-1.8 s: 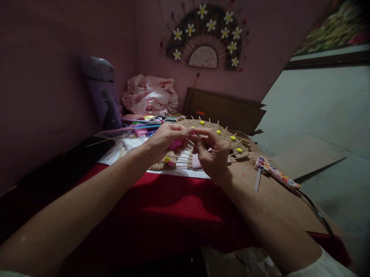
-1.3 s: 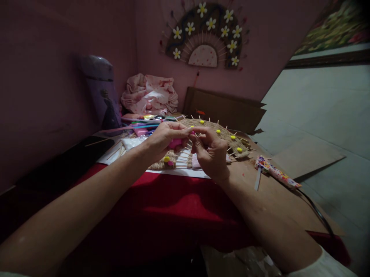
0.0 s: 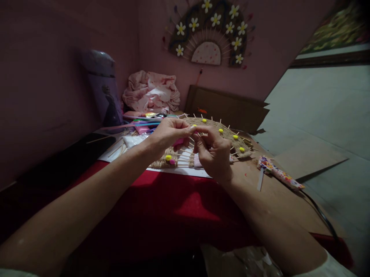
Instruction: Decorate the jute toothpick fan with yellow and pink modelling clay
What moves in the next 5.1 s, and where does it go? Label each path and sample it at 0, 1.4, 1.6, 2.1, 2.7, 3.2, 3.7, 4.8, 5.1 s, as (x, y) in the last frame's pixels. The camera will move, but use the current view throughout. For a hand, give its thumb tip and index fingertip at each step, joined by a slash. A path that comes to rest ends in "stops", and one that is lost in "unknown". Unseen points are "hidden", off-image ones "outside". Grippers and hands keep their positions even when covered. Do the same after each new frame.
small pink clay piece: (195, 132) (193, 134) (193, 134) (194, 134) (193, 134) (193, 136) hidden (191, 138) (191, 139)
left hand: (205, 127)/(193, 138) (205, 126)/(192, 139) (204, 127)/(192, 139) (204, 127)/(191, 140) (203, 129)/(190, 141) (197, 132)/(189, 143) (192, 133)/(188, 143) stops
right hand: (193, 136)/(191, 131) (191, 137)/(189, 134) (191, 137)/(190, 134) (192, 137)/(190, 134) (191, 137)/(189, 135) (191, 137)/(188, 135) (190, 138)/(188, 137) stops

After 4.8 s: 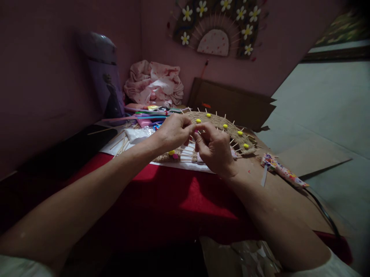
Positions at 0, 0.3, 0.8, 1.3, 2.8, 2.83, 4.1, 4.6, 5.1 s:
small pink clay piece: (196, 132) (196, 133) (198, 126) (201, 122) (201, 123) (201, 123) (177, 151) stops
left hand: (200, 128)/(192, 139) (197, 128)/(192, 139) (207, 119)/(196, 132) (208, 122)/(197, 129) (206, 123)/(195, 130) (206, 124)/(195, 130) (179, 110)/(175, 119) stops
right hand: (194, 134)/(191, 132) (193, 134)/(191, 132) (196, 129)/(195, 124) (200, 125)/(198, 124) (199, 127)/(196, 125) (199, 127)/(196, 125) (180, 150)/(179, 151) (183, 147)/(181, 148) (181, 149)/(177, 149)

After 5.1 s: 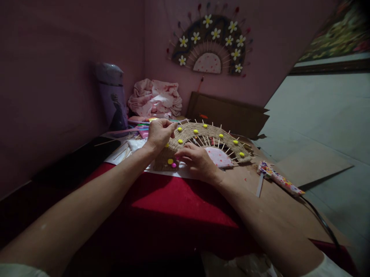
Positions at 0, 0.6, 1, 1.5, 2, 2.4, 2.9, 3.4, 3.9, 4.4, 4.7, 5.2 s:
lump of pink modelling clay: hidden hidden hidden hidden hidden hidden hidden hidden hidden hidden (174, 137) (183, 145)
left hand: (179, 123)/(175, 132) (178, 124)/(175, 133) (174, 123)/(173, 131) (167, 124)/(166, 130) (168, 126)/(166, 133) (167, 126)/(167, 132) (169, 125)/(168, 131) (169, 124)/(168, 131) (169, 124)/(168, 130) (170, 122)/(170, 129) (184, 121)/(180, 129) (194, 126)/(197, 135)
right hand: (180, 158)/(176, 159) (179, 156)/(178, 157) (177, 158)/(176, 159) (177, 161)/(176, 162) (177, 160)/(175, 163) (176, 160)/(174, 163) (179, 160)/(176, 162) (182, 160)/(174, 160) (183, 163)/(174, 163) (186, 161)/(176, 161) (190, 147)/(182, 142) (184, 147)/(184, 142)

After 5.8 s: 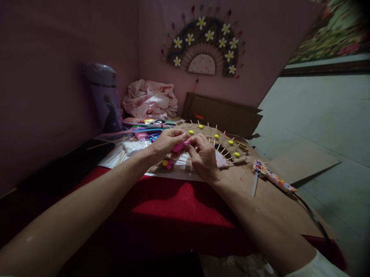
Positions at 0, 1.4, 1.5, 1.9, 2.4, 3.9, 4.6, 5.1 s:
lump of pink modelling clay: (179, 147) (176, 154) (175, 155) (173, 145) (173, 147) stops
small pink clay piece: hidden hidden (180, 153) (186, 142) (189, 139) (188, 141) (191, 143) (188, 141)
left hand: (192, 135)/(188, 141) (190, 135)/(186, 145) (188, 136)/(186, 143) (189, 124)/(184, 141) (193, 133)/(182, 145) (192, 137)/(183, 148) (195, 136)/(183, 147) (194, 134)/(185, 146)
right hand: (185, 143)/(186, 147) (180, 151)/(180, 155) (179, 152)/(181, 156) (187, 139)/(187, 140) (189, 140)/(186, 136) (186, 142)/(186, 141) (185, 143)/(187, 145) (188, 142)/(189, 143)

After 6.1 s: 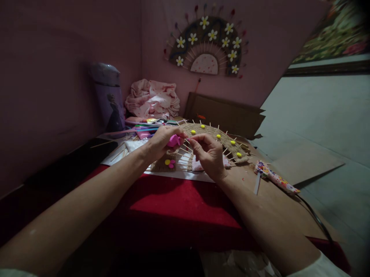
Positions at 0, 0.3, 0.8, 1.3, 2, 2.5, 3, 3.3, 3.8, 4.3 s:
lump of pink modelling clay: (174, 141) (175, 137) (174, 141) (175, 148) (178, 148) stops
left hand: (185, 133)/(186, 137) (192, 136)/(187, 137) (192, 136)/(190, 138) (195, 137)/(185, 147) (197, 139)/(186, 145) (198, 138)/(187, 145) (198, 135)/(186, 142) (198, 135)/(187, 143) (201, 136)/(186, 143) (198, 132)/(191, 146)

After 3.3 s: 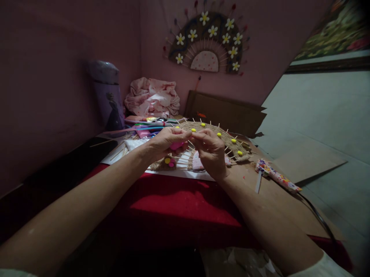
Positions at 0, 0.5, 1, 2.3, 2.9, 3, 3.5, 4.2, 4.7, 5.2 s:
left hand: (198, 133)/(187, 141) (200, 133)/(186, 142) (197, 130)/(191, 145) (196, 132)/(192, 149) (199, 130)/(194, 147) (199, 130)/(194, 147) (200, 130)/(192, 145) (200, 130)/(193, 146) (193, 134)/(190, 148) (194, 134)/(188, 149)
right hand: (191, 139)/(186, 137) (188, 141)/(185, 137) (191, 139)/(187, 139) (189, 142)/(184, 143) (190, 141)/(186, 141) (190, 142)/(186, 140) (190, 141)/(186, 140) (188, 141)/(186, 140) (188, 143)/(186, 144) (186, 144)/(186, 146)

